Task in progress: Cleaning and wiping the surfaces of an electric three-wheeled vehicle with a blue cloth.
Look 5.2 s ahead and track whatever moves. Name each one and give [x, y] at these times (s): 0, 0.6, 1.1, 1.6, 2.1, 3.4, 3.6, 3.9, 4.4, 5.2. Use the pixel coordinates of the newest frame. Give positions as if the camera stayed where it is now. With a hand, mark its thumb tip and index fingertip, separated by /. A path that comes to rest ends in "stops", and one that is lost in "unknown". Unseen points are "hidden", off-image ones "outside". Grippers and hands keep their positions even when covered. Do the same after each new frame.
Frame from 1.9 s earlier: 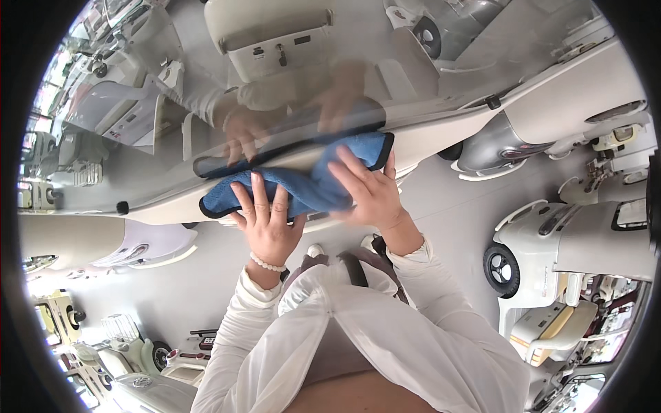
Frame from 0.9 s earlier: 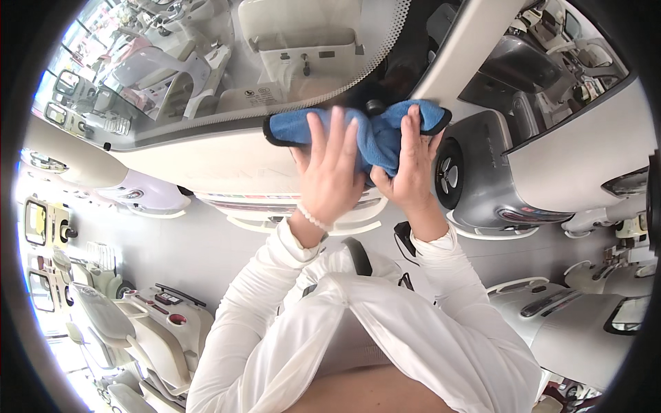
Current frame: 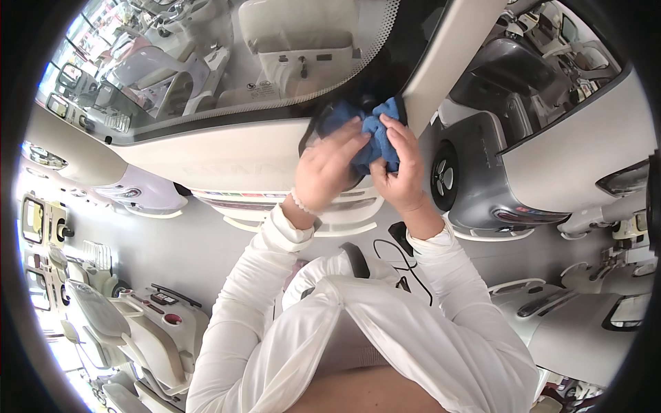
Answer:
blue cloth with black trim: [367, 134] [351, 144] [267, 145] [161, 173] [121, 233] [86, 207] [88, 206] [85, 192] [78, 161] [75, 138]
left hand: [352, 152]/[364, 131] [336, 174]/[343, 149] [273, 176]/[263, 147] [158, 189]/[148, 168] [102, 233]/[107, 224] [69, 209]/[73, 198] [68, 209]/[75, 196] [65, 207]/[73, 196] [65, 183]/[68, 179] [80, 150]/[71, 138]
right hand: [378, 153]/[385, 128] [345, 171]/[335, 153] [269, 170]/[249, 161] [172, 181]/[160, 155] [126, 207]/[131, 203] [100, 197]/[106, 193] [102, 195]/[110, 190] [106, 168]/[109, 166] [94, 138]/[96, 131] [84, 156]/[77, 141]

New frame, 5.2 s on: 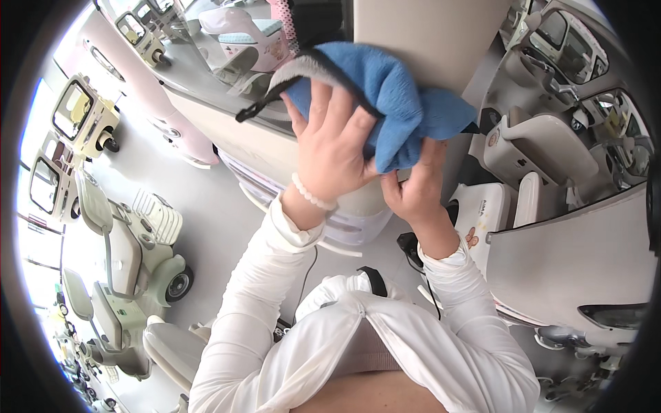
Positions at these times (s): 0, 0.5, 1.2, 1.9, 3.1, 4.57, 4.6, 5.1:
blue cloth with black trim: [382, 101] [354, 172] [317, 167] [248, 134] [219, 125] [207, 102] [207, 100] [172, 45]
left hand: [397, 152]/[380, 94] [354, 193]/[345, 161] [314, 168]/[302, 146] [237, 139]/[237, 120] [217, 143]/[212, 117] [207, 128]/[208, 102] [206, 125]/[208, 100] [176, 61]/[179, 44]
right hand: [378, 162]/[405, 125] [365, 201]/[372, 176] [336, 203]/[325, 178] [260, 171]/[249, 142] [220, 142]/[221, 131] [201, 122]/[200, 105] [200, 121]/[198, 103] [171, 70]/[161, 50]

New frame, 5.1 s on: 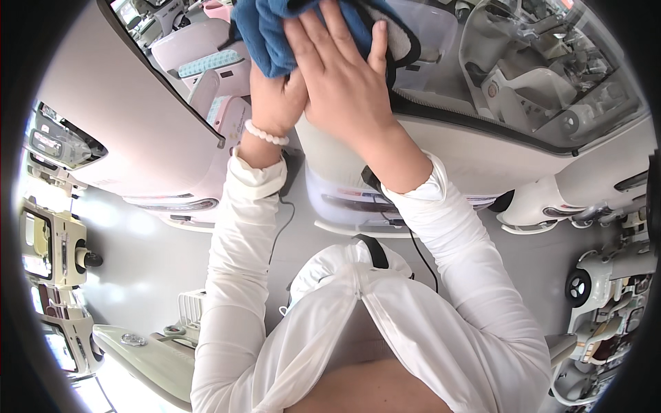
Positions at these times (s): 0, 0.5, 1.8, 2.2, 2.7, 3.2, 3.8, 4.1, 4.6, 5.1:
blue cloth with black trim: [294, 26] [316, 34] [394, 178] [323, 159] [412, 174] [499, 174] [453, 159] [412, 165] [339, 173] [187, 337]
left hand: [306, 61]/[291, 29] [333, 75]/[313, 32] [365, 193]/[373, 182] [337, 180]/[332, 158] [400, 189]/[407, 165] [489, 188]/[499, 174] [430, 186]/[439, 166] [404, 185]/[401, 165] [346, 205]/[333, 180] [210, 341]/[184, 354]
right hand: [303, 77]/[285, 29] [332, 84]/[321, 35] [404, 191]/[407, 180] [340, 178]/[328, 163] [427, 190]/[424, 183] [491, 194]/[498, 180] [439, 183]/[455, 156] [419, 180]/[423, 166] [345, 199]/[337, 176] [212, 330]/[185, 327]

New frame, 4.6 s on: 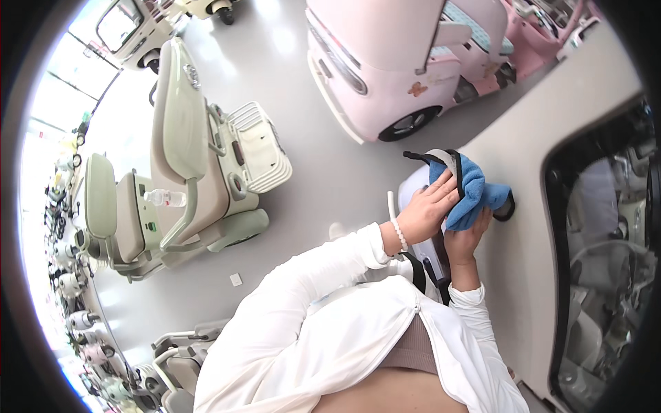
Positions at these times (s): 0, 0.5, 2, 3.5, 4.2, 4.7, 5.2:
blue cloth with black trim: [470, 191] [239, 120] [173, 129] [183, 110] [176, 107] [176, 145] [189, 111]
left hand: [445, 211]/[463, 189] [248, 144]/[220, 124] [181, 118]/[166, 148] [198, 106]/[177, 124] [185, 107]/[166, 121] [188, 153]/[170, 172] [206, 103]/[191, 122]
right hand: [449, 208]/[467, 191] [259, 141]/[248, 114] [179, 121]/[167, 127] [200, 96]/[183, 102] [188, 96]/[171, 100] [191, 134]/[169, 141] [204, 89]/[186, 102]

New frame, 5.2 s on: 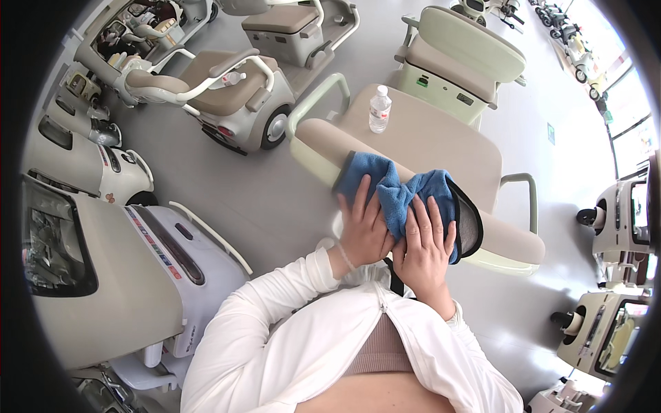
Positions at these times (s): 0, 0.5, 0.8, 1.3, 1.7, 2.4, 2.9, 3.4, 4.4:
blue cloth with black trim: [403, 201] [460, 219] [461, 221] [424, 192] [381, 164] [446, 221] [417, 199] [408, 210] [482, 237]
left hand: [396, 227]/[391, 194] [454, 234]/[458, 201] [465, 229]/[460, 209] [414, 210]/[420, 178] [371, 170]/[367, 138] [438, 239]/[436, 206] [409, 191]/[408, 164] [375, 235]/[370, 194] [478, 245]/[478, 212]
right hand: [408, 239]/[410, 207] [467, 247]/[482, 221] [476, 238]/[488, 222] [428, 223]/[440, 193] [388, 204]/[402, 168] [444, 260]/[454, 228] [414, 220]/[437, 186] [406, 252]/[421, 217] [517, 231]/[513, 230]

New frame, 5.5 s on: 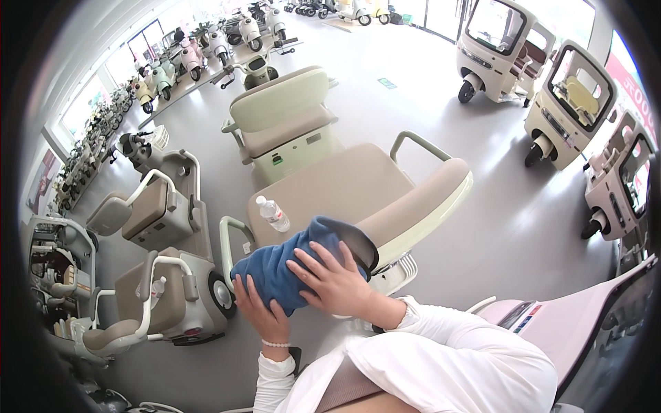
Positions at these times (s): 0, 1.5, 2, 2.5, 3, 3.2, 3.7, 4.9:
blue cloth with black trim: [294, 266] [322, 268] [359, 246] [313, 266] [305, 271] [328, 267] [388, 232] [391, 237]
left hand: [274, 300]/[250, 278] [319, 308]/[291, 292] [367, 260]/[345, 233] [317, 274]/[294, 251] [308, 301]/[279, 283] [341, 294]/[309, 277] [396, 248]/[374, 218] [401, 267]/[385, 231]
right hand: [305, 294]/[292, 264] [351, 300]/[330, 282] [376, 256]/[373, 224] [320, 276]/[319, 243] [329, 300]/[312, 274] [358, 292]/[340, 268] [406, 223]/[408, 196] [414, 254]/[409, 229]

